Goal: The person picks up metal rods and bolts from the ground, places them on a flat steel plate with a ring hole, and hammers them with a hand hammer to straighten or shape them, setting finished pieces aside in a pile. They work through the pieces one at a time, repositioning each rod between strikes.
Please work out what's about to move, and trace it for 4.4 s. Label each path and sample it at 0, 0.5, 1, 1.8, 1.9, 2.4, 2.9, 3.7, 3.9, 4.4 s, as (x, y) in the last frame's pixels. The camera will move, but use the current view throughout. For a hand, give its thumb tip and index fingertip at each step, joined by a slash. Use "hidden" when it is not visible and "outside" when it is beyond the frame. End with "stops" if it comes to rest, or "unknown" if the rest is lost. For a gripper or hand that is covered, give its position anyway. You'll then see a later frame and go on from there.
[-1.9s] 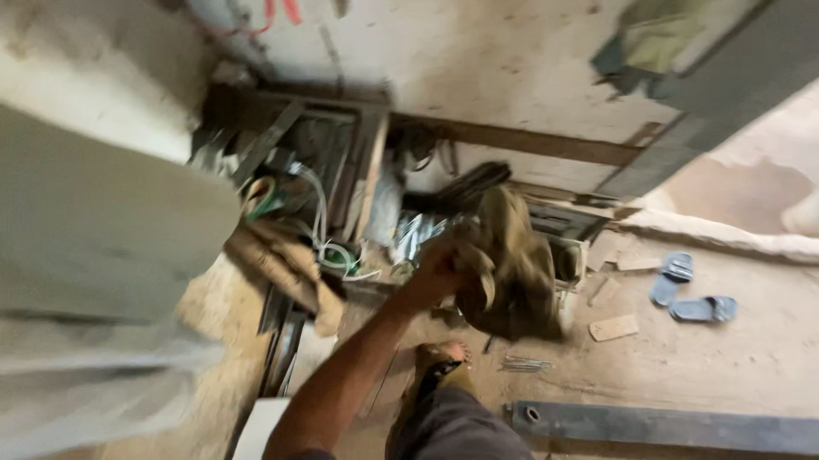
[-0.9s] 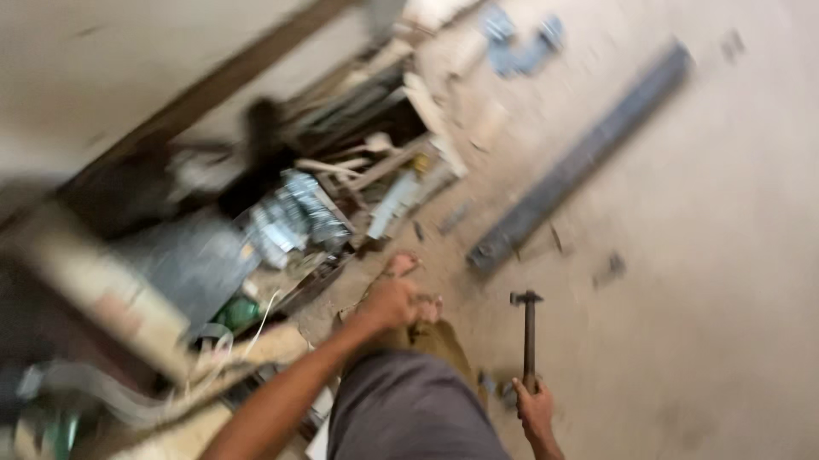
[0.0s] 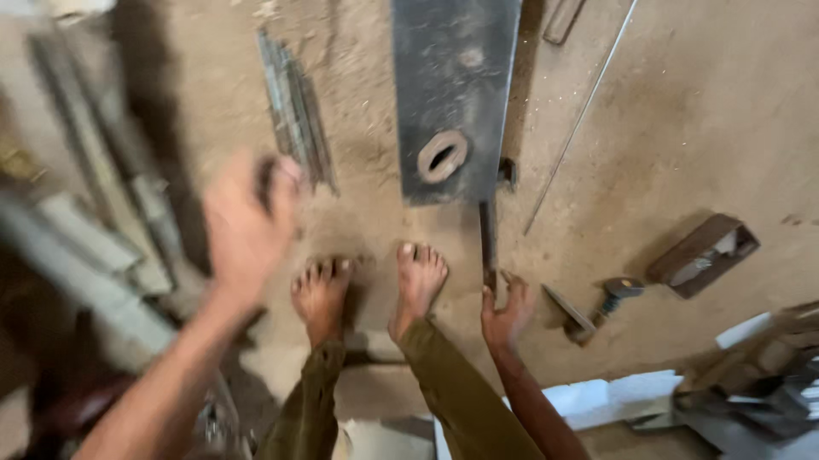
steel hammer with dark handle: (490, 224) (493, 294) stops
small bunch of thin metal rods: hidden hidden (278, 91) (286, 95) (287, 91) (297, 109) (464, 59) (434, 27) (439, 77) (417, 123)
left hand: (296, 199)/(278, 186) (315, 96)/(267, 56) (295, 106)/(274, 87) (293, 112)/(280, 104) (310, 122)/(304, 119) (322, 114)/(326, 112) (458, 85)/(477, 84) (437, 94)/(449, 77) (435, 89)/(442, 74) (429, 184)/(439, 159)
right hand: (483, 272)/(506, 255) (590, 179)/(617, 170) (495, 192)/(507, 184) (485, 189)/(495, 180) (482, 192)/(492, 182) (469, 191)/(486, 176) (438, 178)/(457, 138) outside (516, 350)/(542, 310) (425, 196)/(414, 201)

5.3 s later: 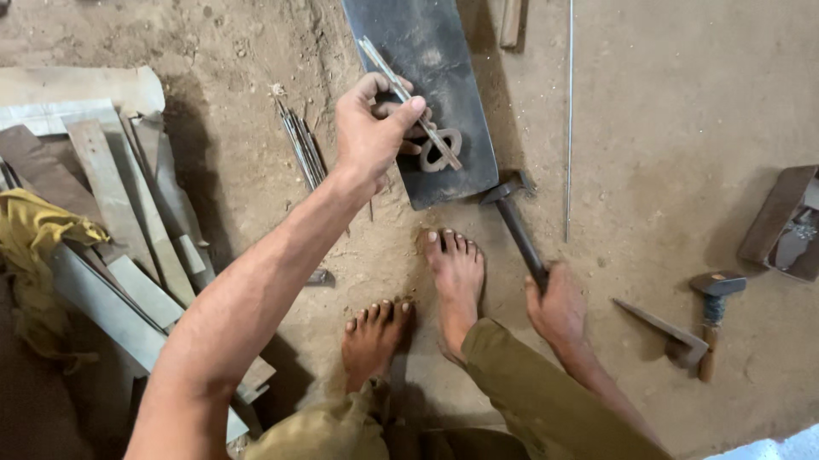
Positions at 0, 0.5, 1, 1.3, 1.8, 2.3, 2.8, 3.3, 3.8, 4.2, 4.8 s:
steel hammer with dark handle: (520, 233) (511, 231) (515, 230) (533, 237) (566, 262) (536, 221) (524, 233) (590, 244) (496, 191) (523, 196) (511, 181)
left hand: (417, 103)/(411, 92) (424, 103)/(418, 93) (426, 108)/(419, 99) (426, 106)/(418, 102) (426, 105)/(416, 100) (423, 100)/(416, 96) (418, 97)/(413, 93) (419, 96)/(411, 94) (419, 97)/(409, 99) (418, 99)/(404, 109) (420, 97)/(400, 111)
right hand: (521, 270)/(544, 254) (512, 288)/(517, 286) (505, 277)/(510, 272) (512, 286)/(513, 280) (510, 276)/(514, 275) (451, 256)/(461, 242) (461, 250)/(466, 233) (462, 263)/(459, 237) (494, 260)/(505, 258) (465, 246)/(479, 234) (506, 256)/(512, 260)

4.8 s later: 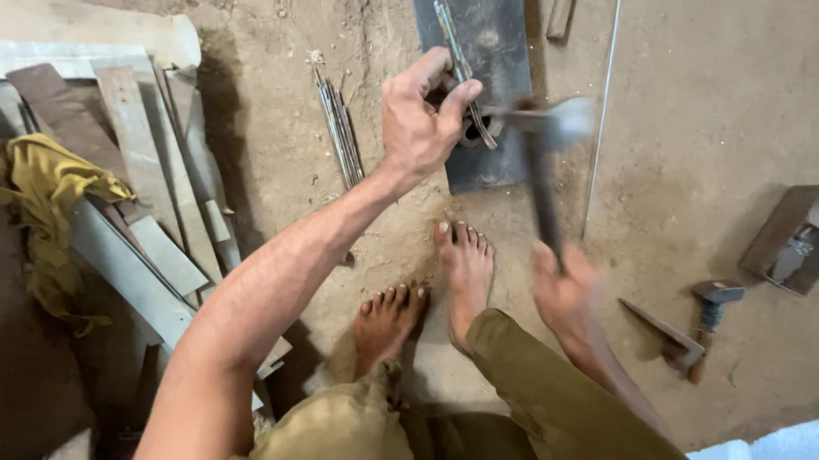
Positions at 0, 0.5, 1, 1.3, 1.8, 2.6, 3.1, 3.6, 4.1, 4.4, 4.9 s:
steel hammer with dark handle: (540, 176) (624, 317) (542, 196) (542, 173) (549, 225) (568, 173) (538, 145) (553, 146) (530, 128) (585, 225) (544, 226)
small bunch of thin metal rods: (462, 74) (468, 76) (474, 76) (477, 76) (479, 76) (448, 19) outside (480, 2) (484, 7) (401, 59) (270, 116)
left hand: (471, 80)/(448, 93) (480, 79)/(459, 91) (478, 83)/(468, 94) (485, 88)/(461, 94) (482, 86)/(463, 99) (460, 34)/(446, 45) (486, 4)/outside (485, 3)/(460, 15) (489, 9)/(461, 14) (401, 84)/(400, 70) (270, 133)/(261, 125)
right hand: (530, 251)/(534, 255) (453, 231)/(464, 212) (533, 255)/(541, 257) (537, 249)/(544, 248) (527, 246)/(540, 252) (556, 239)/(552, 260) (531, 227)/(555, 189) (526, 211)/(563, 167) (522, 208)/(548, 172) (560, 263)/(580, 254) (535, 268)/(554, 249)

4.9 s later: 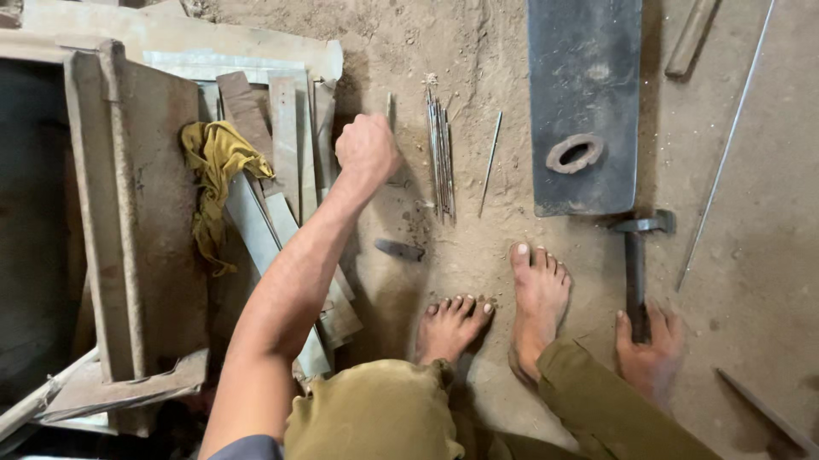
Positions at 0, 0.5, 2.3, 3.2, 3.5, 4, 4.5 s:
small bunch of thin metal rods: hidden hidden (552, 95) (562, 158) (550, 192) (559, 119) (556, 114)
left hand: (383, 144)/(377, 137) (431, 144)/(426, 142) (567, 116)/(562, 93) (582, 134)/(586, 137) (565, 196)/(556, 198) (568, 122)/(572, 105) (564, 96)/(559, 81)
right hand: (619, 314)/(645, 298) (622, 309)/(640, 300) (618, 316)/(644, 310) (582, 244)/(571, 225) (551, 248)/(533, 252) (540, 174)/(577, 120) (614, 293)/(650, 282)

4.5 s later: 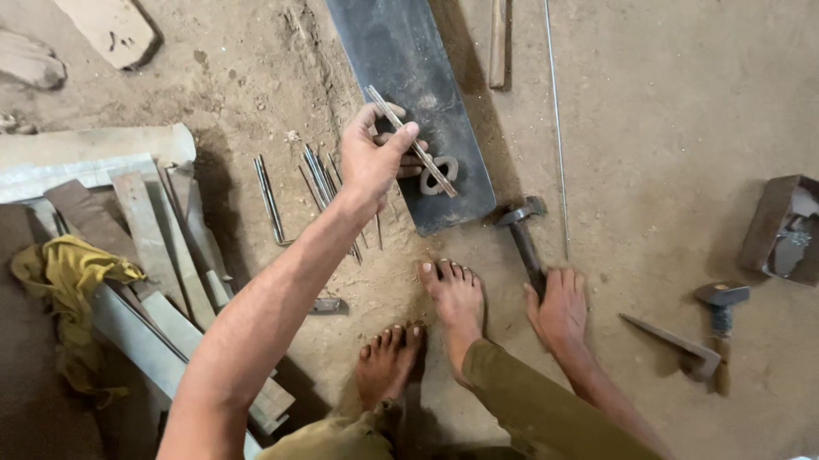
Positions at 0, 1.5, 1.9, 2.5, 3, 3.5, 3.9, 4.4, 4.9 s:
steel hammer with dark handle: (526, 249) (486, 218) (511, 220) (500, 207) (642, 343) (495, 216) (542, 230) (508, 244) (547, 223)
left hand: (413, 125)/(405, 113) (410, 127)/(402, 122) (411, 124)/(403, 121) (411, 127)/(401, 125) (412, 128)/(402, 127) (411, 129)/(404, 132) (411, 128)/(397, 138) (415, 133)/(403, 144) (416, 135)/(401, 145)
right hand: (520, 277)/(545, 258) (512, 282)/(520, 272) (514, 282)/(521, 284) (488, 264)/(501, 261) (460, 275)/(476, 272) (508, 278)/(517, 273) (513, 273)/(522, 271) (503, 269)/(511, 270) (520, 271)/(526, 279)

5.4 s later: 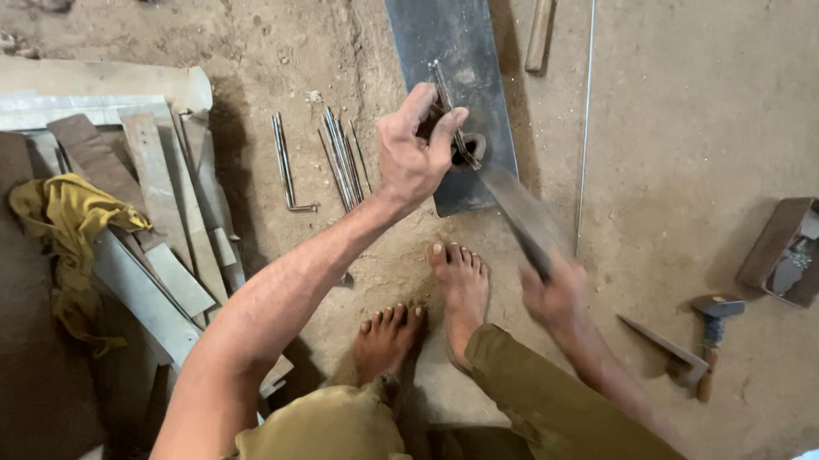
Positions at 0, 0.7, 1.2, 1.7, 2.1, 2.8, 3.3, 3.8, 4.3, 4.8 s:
steel hammer with dark handle: (525, 227) (503, 204) (577, 188) (498, 160) (499, 155) (515, 164) (538, 247) (537, 244) (546, 247) (546, 247)
small bunch of thin metal rods: (452, 115) (451, 114) (437, 63) (448, 35) (445, 31) (443, 37) (280, 147) hidden hidden hidden
loose bundle of thin metal rods: (343, 161) (343, 161) (343, 161) (343, 161) (343, 161) (343, 161) (343, 161) (343, 161) (349, 144) (358, 134)
left hand: (461, 107)/(440, 122) (463, 112)/(448, 122) (441, 35)/(425, 37) (461, 35)/(437, 40) (464, 34)/(441, 39) (462, 35)/(441, 38) (275, 129)/(269, 124) (314, 147)/(294, 152) (426, 237)/(446, 234) (425, 230)/(450, 222)
right hand: (525, 256)/(532, 252) (524, 254)/(536, 254) (554, 253)/(571, 256) (511, 239)/(532, 197) (511, 243)/(528, 205) (514, 240)/(533, 203) (538, 292)/(556, 281) (530, 277)/(555, 267) (537, 287)/(557, 277) (536, 286)/(556, 277)

